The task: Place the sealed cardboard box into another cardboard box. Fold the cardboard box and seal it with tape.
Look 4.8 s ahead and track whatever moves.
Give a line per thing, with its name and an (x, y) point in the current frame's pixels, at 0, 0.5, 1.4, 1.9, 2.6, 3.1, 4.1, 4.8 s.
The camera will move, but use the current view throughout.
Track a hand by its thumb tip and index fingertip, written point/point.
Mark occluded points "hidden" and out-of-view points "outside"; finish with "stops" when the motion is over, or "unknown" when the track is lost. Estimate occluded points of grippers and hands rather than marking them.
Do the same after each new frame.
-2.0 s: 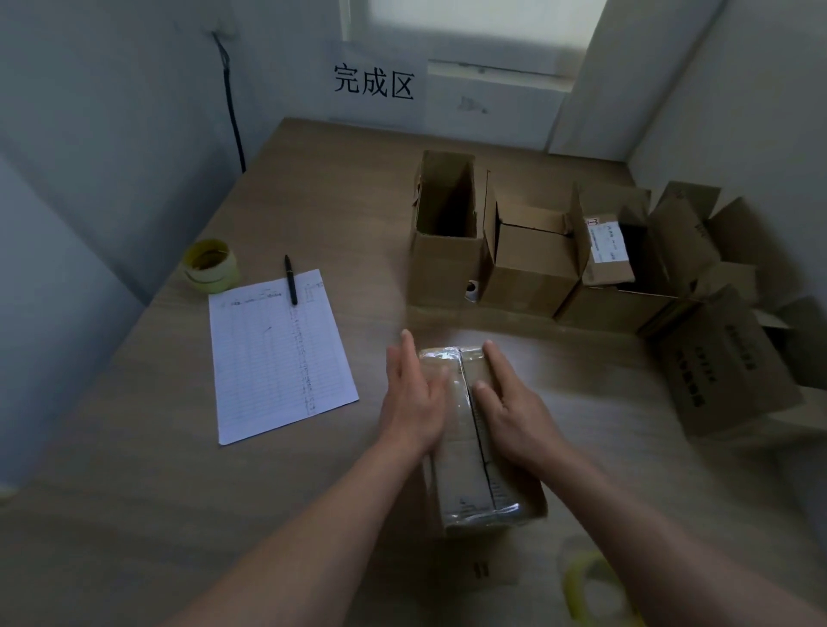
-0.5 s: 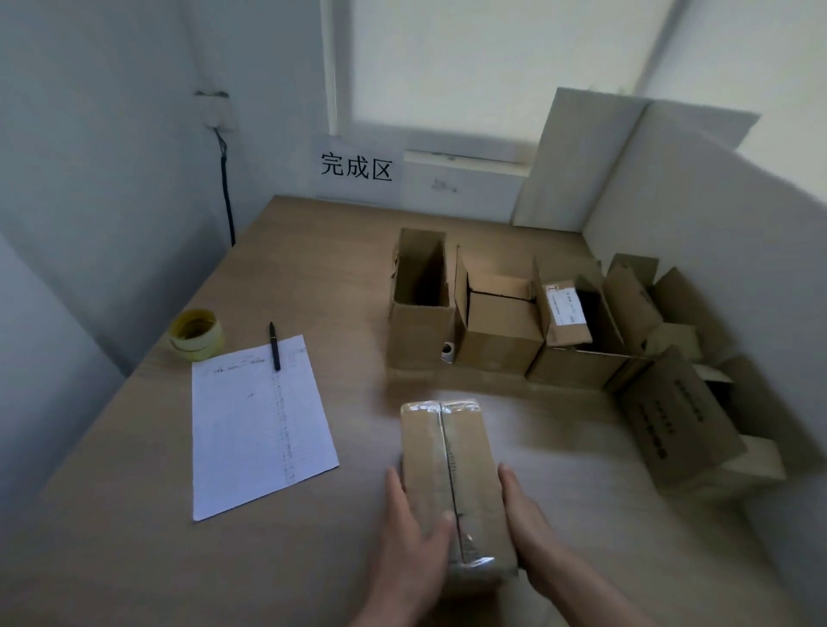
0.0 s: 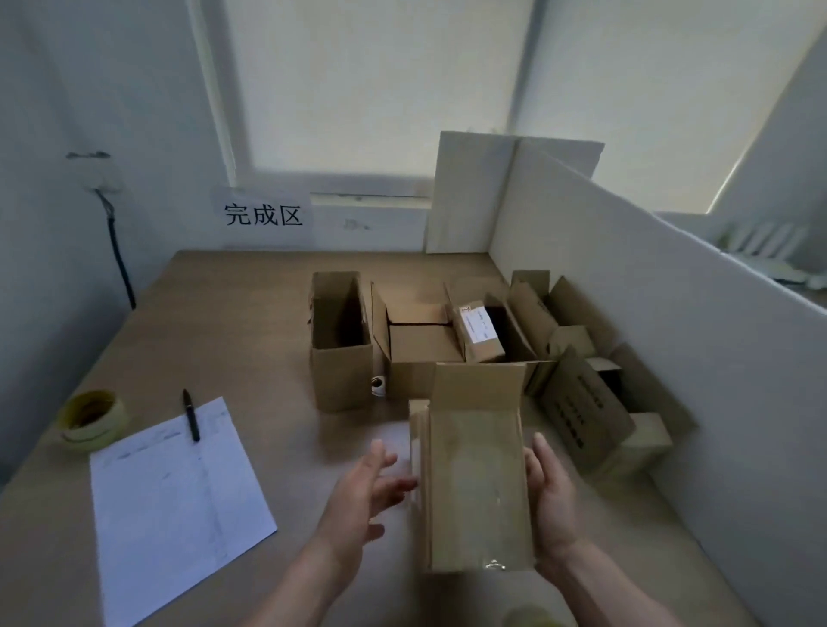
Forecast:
narrow cardboard box with taped bottom: (473, 478) (506, 485) (584, 420) (604, 384) (600, 374) (594, 446) hidden hidden
left hand: (382, 439)/(404, 460) (523, 508)/(461, 464) (586, 453)/(510, 401) (559, 397)/(573, 391) (548, 373)/(522, 355) (319, 510)/(303, 490) unknown
right hand: (528, 431)/(487, 458) (490, 482)/(509, 448) (592, 410)/(584, 419) (605, 368)/(593, 342) (585, 354)/(578, 331) (373, 472)/(361, 421) unknown

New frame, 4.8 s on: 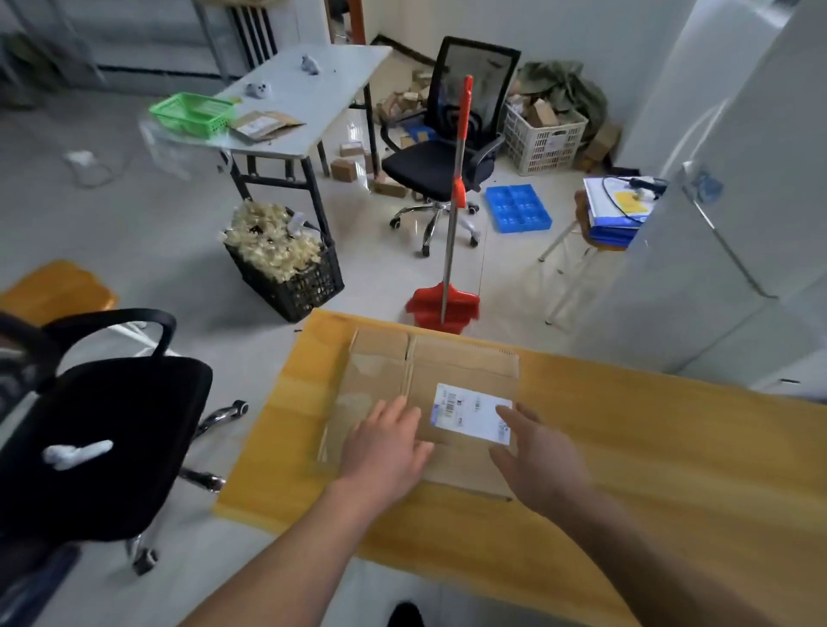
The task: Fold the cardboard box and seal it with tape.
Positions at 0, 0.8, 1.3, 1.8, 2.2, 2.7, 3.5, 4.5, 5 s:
folding cardboard box with shipping label: (424, 407) (430, 403) (450, 319) (457, 391) (448, 404) (464, 397) outside outside outside
left hand: (432, 435)/(419, 400) (386, 463)/(370, 405) (357, 272)/(347, 299) (416, 353)/(399, 337) (421, 383)/(413, 352) (417, 334)/(429, 312) outside outside outside
right hand: (492, 442)/(498, 400) (469, 481)/(483, 428) (529, 306)/(528, 323) (511, 351)/(540, 318) (528, 336)/(517, 359) (524, 384)/(553, 360) outside unknown

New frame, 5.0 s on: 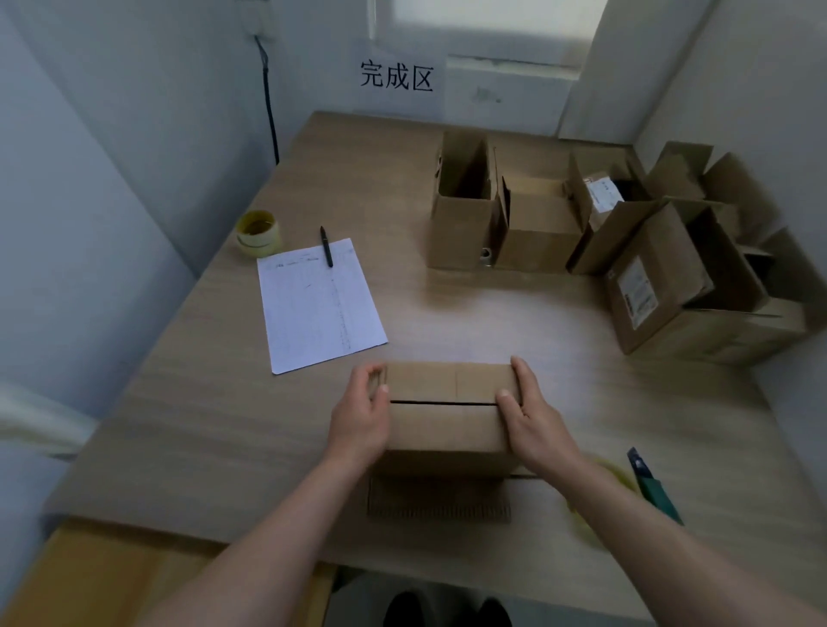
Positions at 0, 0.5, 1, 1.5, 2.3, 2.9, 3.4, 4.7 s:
yellow roll of clear tape: (605, 498) (605, 498) (605, 498) (600, 494) (504, 388) (509, 384) (502, 384) (472, 377)
left hand: (382, 384)/(385, 363) (401, 385)/(397, 370) (491, 418)/(478, 404) (491, 415)/(481, 402) (476, 371)/(480, 354) (483, 363)/(492, 362) (463, 361)/(466, 368) (410, 370)/(414, 358)
right hand: (502, 388)/(515, 357) (516, 387)/(522, 357) (524, 386)/(526, 358) (626, 540)/(623, 529) (518, 373)/(524, 390) (520, 371)/(525, 388) (504, 373)/(521, 391) (469, 399)/(481, 366)

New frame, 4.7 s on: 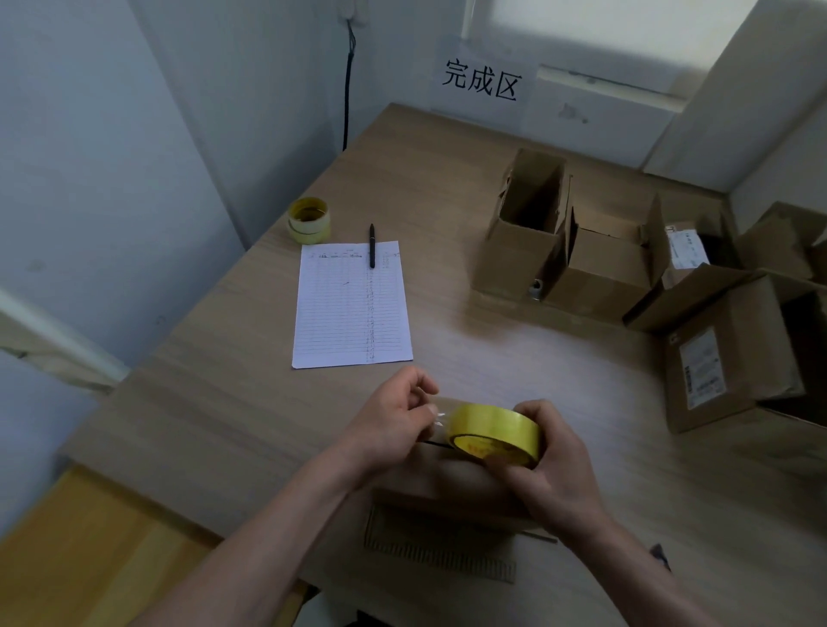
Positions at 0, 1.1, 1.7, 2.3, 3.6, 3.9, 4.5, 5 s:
folding cardboard box with shipping label: (455, 481) (455, 481) (451, 477) (460, 470) (494, 446) (535, 420) (541, 423) (550, 429)
yellow roll of clear tape: (494, 434) (446, 432) (454, 422) (588, 478) (571, 573) (530, 544) (518, 560) (514, 550)
left hand: (429, 408)/(435, 397) (366, 422)/(363, 426) (393, 404)/(406, 383) (395, 405)/(405, 385) (524, 450)/(528, 429) (532, 376)/(512, 368) (533, 532)/(514, 503) (512, 501)/(517, 528)
right hand: (485, 457)/(507, 424) (470, 441)/(467, 416) (467, 440)/(479, 431) (559, 441)/(568, 430) (545, 495)/(568, 464) (541, 482)/(565, 435) (532, 474)/(569, 438) (643, 522)/(670, 503)

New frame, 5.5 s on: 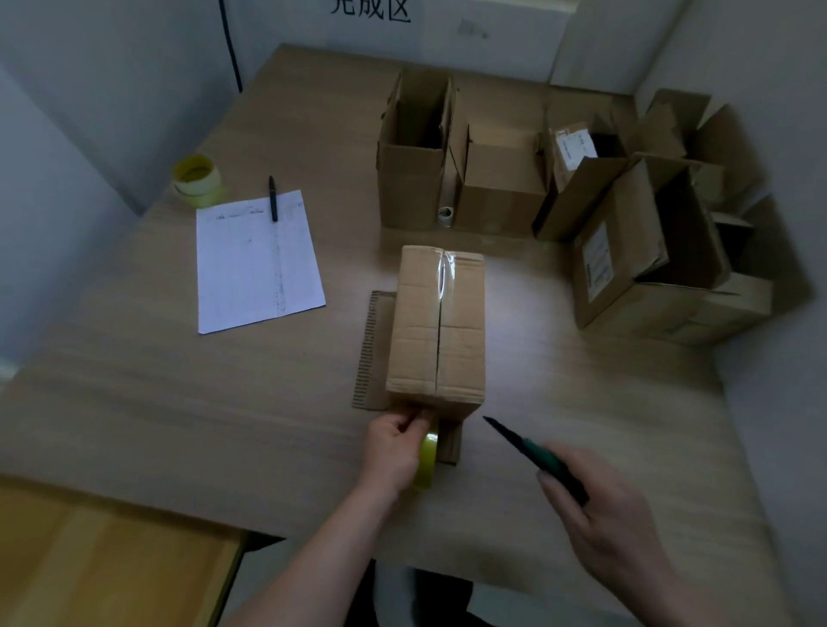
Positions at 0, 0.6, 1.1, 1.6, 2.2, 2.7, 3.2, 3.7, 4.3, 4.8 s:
yellow roll of clear tape: (424, 456) (427, 479) (444, 497) (478, 536) (503, 552) (513, 522) (499, 476) (444, 490) (516, 441) (506, 423)
green utility knife: (543, 460) (477, 437) (554, 470) (582, 497) stops
left hand: (426, 413)/(430, 433) (430, 413)/(434, 438) (452, 459)/(465, 455) (474, 515)/(504, 484) (455, 392)/(461, 358) (424, 406)/(460, 361) (476, 422)/(485, 390) (430, 449)/(418, 464) (387, 357)/(382, 377) (388, 358)/(385, 375)
right hand: (543, 474)/(537, 450) (485, 451)/(484, 431) (545, 485)/(554, 452) (459, 504)/(455, 489) (509, 513)/(517, 535) (525, 479)/(528, 497) (485, 426)/(490, 445) (411, 473)/(420, 467) (493, 412)/(515, 389) (479, 403)/(508, 353)

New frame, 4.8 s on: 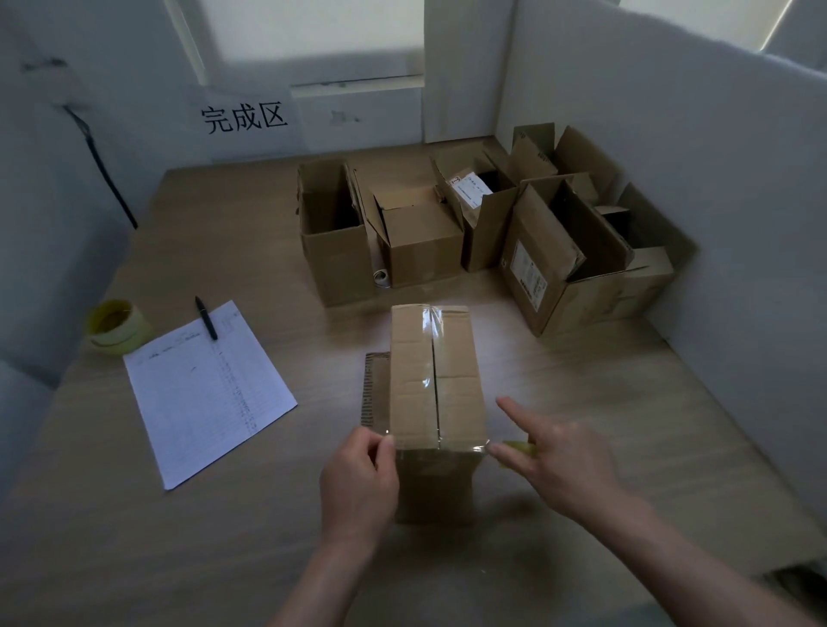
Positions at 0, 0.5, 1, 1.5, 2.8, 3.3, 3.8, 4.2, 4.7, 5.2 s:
folding cardboard box with shipping label: (434, 398) (437, 386) (437, 382) (443, 383) (456, 380) (430, 456) (411, 463) stops
yellow roll of clear tape: (519, 452) (499, 441) (495, 438) (493, 439) (513, 468) (528, 395) (505, 403) (502, 409) (511, 383) (508, 385)
green utility knife: (608, 490) (608, 490) (608, 490) (608, 490) (608, 490) (608, 490) (608, 490) (608, 490) (583, 478) (575, 435)
left hand: (385, 435)/(389, 454) (459, 446)/(463, 391) (464, 442)/(451, 399) (448, 412)/(446, 392) (470, 443)/(496, 400) (485, 384)/(456, 402) (498, 397)/(491, 381) (492, 415)/(493, 415) (494, 410)/(493, 395) (489, 410)/(494, 401)
right hand: (488, 444)/(493, 386) (484, 447)/(464, 397) (465, 449)/(458, 402) (462, 450)/(458, 403) (514, 460)/(500, 421) (528, 391)/(521, 387) (500, 400)/(494, 393) (490, 402)/(491, 394) (588, 530)/(590, 480) (566, 451)/(549, 425)

